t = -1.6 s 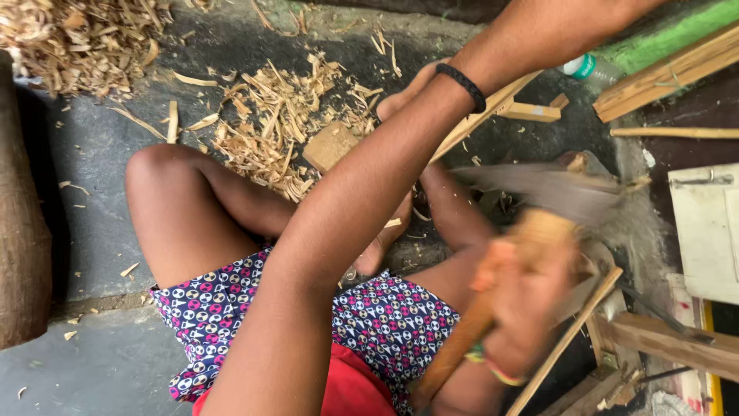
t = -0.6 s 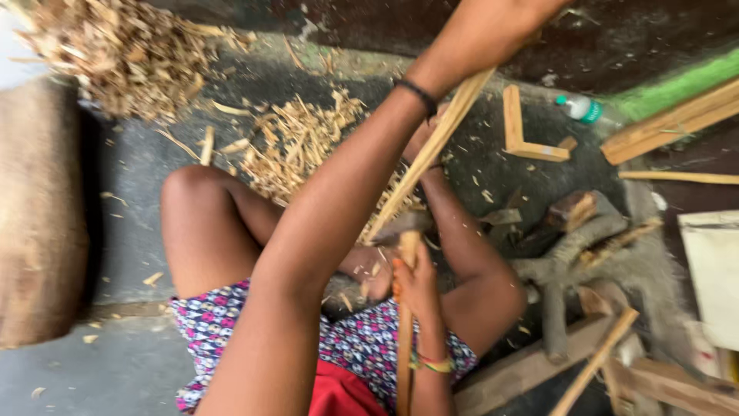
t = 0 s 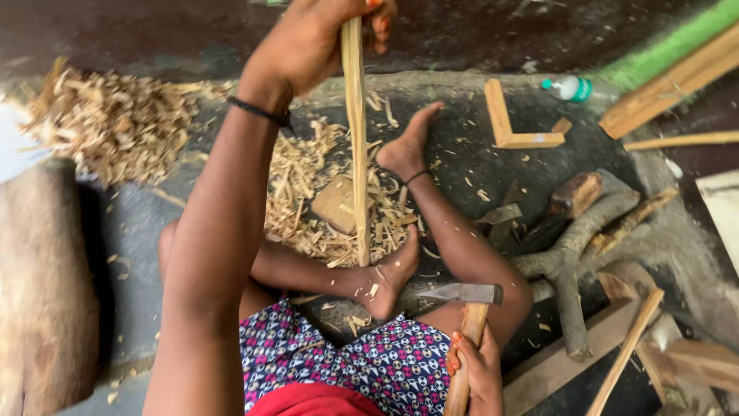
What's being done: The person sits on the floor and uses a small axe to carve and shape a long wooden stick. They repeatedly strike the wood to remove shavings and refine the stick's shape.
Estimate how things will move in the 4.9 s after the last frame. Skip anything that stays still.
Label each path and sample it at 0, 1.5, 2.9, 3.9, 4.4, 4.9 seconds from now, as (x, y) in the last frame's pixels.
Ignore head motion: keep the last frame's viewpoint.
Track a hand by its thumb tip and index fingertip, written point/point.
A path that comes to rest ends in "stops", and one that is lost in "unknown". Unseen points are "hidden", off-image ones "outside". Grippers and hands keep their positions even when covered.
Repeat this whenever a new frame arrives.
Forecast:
small axe with wooden handle: (471, 329) (451, 323) (471, 272) (463, 263) (407, 251) (506, 243)
long pale carved wooden stick: (357, 116) (413, 155) (423, 162) (422, 146) (405, 131) (422, 127)
left hand: outside/(373, 20) (488, 44)/(484, 65) (502, 84)/(504, 91) (491, 60)/(493, 71) (466, 34)/(481, 41) (504, 26)/(508, 39)
right hand: (455, 335)/(463, 310) (453, 321)/(437, 303) (467, 284)/(462, 250) (469, 273)/(457, 240) (412, 248)/(407, 233) (499, 259)/(486, 230)

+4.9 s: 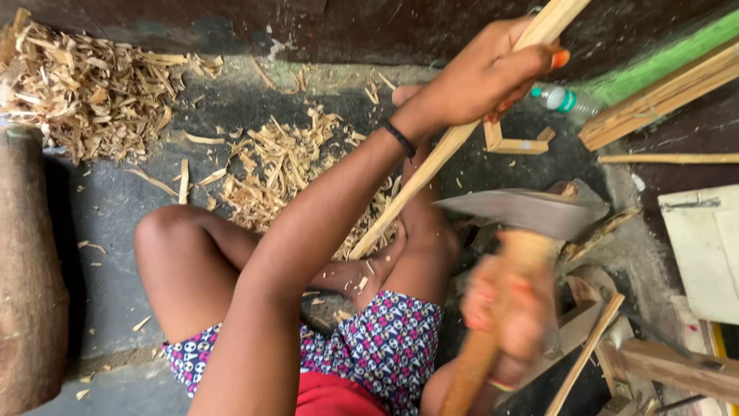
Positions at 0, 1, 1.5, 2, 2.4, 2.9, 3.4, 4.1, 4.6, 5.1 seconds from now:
small axe with wooden handle: (520, 260) (431, 259) (477, 241) (587, 280) (444, 237) (454, 243) (590, 271) (542, 261) (425, 254) (426, 243)
long pale carved wooden stick: (450, 141) (447, 144) (451, 135) (448, 137) (448, 135) (458, 140) (454, 142) (435, 132) (423, 136) (437, 129)
left hand: (549, 55)/(548, 66) (527, 53)/(530, 63) (540, 45)/(546, 54) (538, 39)/(543, 50) (538, 38)/(540, 47) (556, 44)/(559, 49) (550, 46)/(553, 55) (515, 20)/(516, 38) (491, 21)/(499, 37) (523, 20)/(513, 38)
right hand: (513, 275)/(498, 245) (433, 255)/(431, 239) (480, 243)/(465, 232) (580, 300)/(560, 243) (444, 242)/(441, 230) (454, 241)/(443, 242) (585, 288)/(571, 238) (518, 274)/(509, 244) (415, 256)/(420, 237) (427, 244)/(423, 242)

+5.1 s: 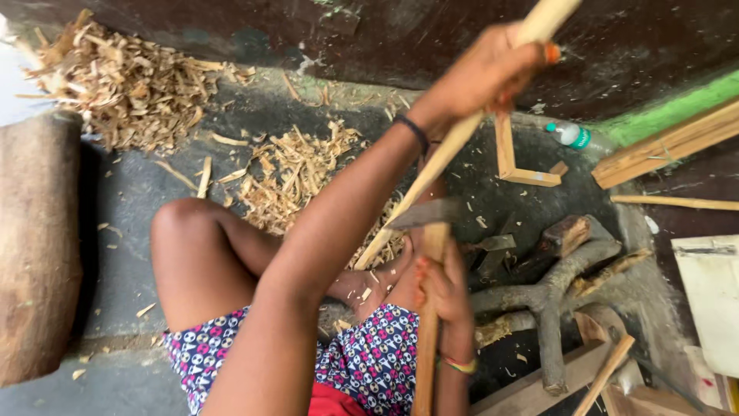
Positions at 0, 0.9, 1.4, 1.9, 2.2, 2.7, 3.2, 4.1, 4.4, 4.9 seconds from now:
small axe with wooden handle: (433, 254) (445, 256) (462, 266) (549, 286) (413, 256) (597, 263) (478, 261) (503, 265) (598, 280) (617, 290)
long pale carved wooden stick: (453, 141) (451, 146) (463, 157) (450, 151) (444, 133) (449, 151) (464, 164) (448, 173) (463, 182) (469, 177)
left hand: (541, 45)/(531, 61) (535, 49)/(531, 64) (560, 65)/(564, 75) (533, 57)/(539, 68) (528, 44)/(536, 57) (535, 67)/(539, 78) (552, 98)/(555, 107) (524, 105)/(528, 109) (556, 122)/(557, 126) (571, 119)/(574, 123)
right hand: (434, 256)/(430, 253) (435, 261)/(440, 251) (444, 262)/(448, 238) (523, 297)/(534, 264) (403, 266)/(406, 254) (568, 278)/(578, 240) (467, 272)/(469, 255) (488, 271)/(492, 248) (573, 290)/(576, 252) (594, 305)/(595, 265)

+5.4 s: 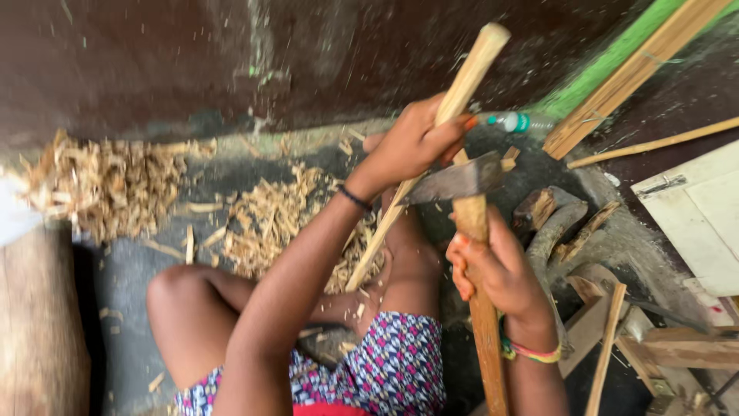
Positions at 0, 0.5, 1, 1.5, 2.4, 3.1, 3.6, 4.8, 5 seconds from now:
small axe with wooden handle: (471, 225) (484, 236) (598, 227) (491, 227) (553, 226) (514, 211) (441, 254) (523, 201) (471, 201)
long pale carved wooden stick: (409, 185) (410, 203) (408, 192) (406, 180) (412, 187) (400, 178) (365, 161) (405, 152) (415, 154)
left hand: (463, 124)/(466, 127) (472, 135)/(484, 127) (464, 129)/(477, 125) (453, 124)/(467, 122) (458, 132)/(469, 130) (440, 129)/(462, 134) (395, 87)/(392, 99) (476, 54)/(462, 65) (489, 64)/(483, 73)
right hand: (464, 238)/(455, 215) (485, 243)/(477, 223) (568, 241)/(556, 212) (485, 244)/(475, 217) (524, 242)/(516, 218) (496, 230)/(480, 208) (435, 265)/(428, 253) (510, 219)/(498, 197) (462, 219)/(455, 197)

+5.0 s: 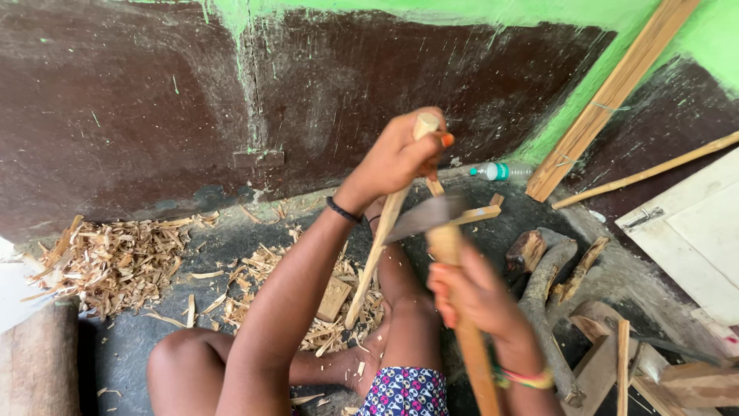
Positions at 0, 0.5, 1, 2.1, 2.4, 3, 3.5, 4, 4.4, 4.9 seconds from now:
small axe with wooden handle: (447, 252) (541, 257) (431, 263) (474, 265) (430, 262) (423, 271) (474, 271) (502, 268) (405, 271) (478, 268)
left hand: (440, 138)/(436, 145) (428, 144)/(430, 151) (416, 123)/(419, 130) (429, 138)/(429, 145) (426, 128)/(421, 138) (441, 135)/(426, 148) (432, 139)/(431, 145) (428, 135)/(420, 144) (427, 138)/(433, 146) (455, 143)/(452, 151)
right hand: (441, 269)/(433, 250) (521, 279)/(508, 250) (429, 275)/(422, 260) (456, 285)/(453, 270) (420, 267)/(418, 258) (415, 285)/(414, 280) (459, 288)/(456, 275) (487, 288)/(480, 263) (401, 290)/(399, 278) (458, 291)/(453, 276)

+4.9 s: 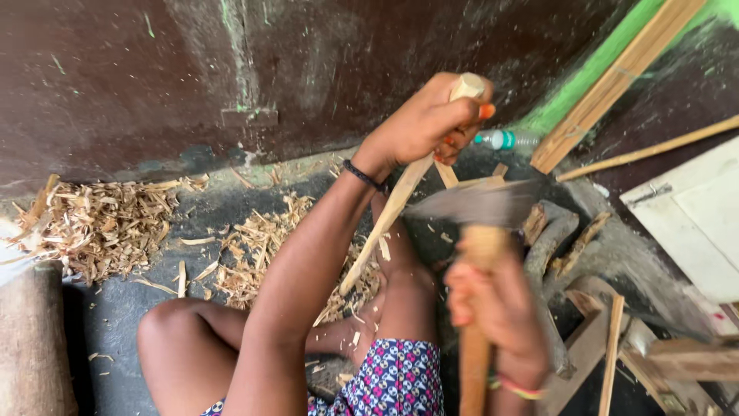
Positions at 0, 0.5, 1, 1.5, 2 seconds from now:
small axe with wooden handle: (484, 248) (514, 257) (425, 250) (386, 263) (429, 316)
long pale carved wooden stick: (402, 191) (390, 183) (376, 191) (365, 186) (315, 147)
left hand: (472, 110)/(468, 120) (446, 91)/(447, 99) (428, 99)/(427, 105) (423, 91)/(414, 101) (329, 48)/(326, 65)
right hand: (461, 271)/(456, 255) (493, 274)/(490, 245) (417, 261)/(414, 247) (386, 276)/(384, 280) (423, 328)/(419, 323)

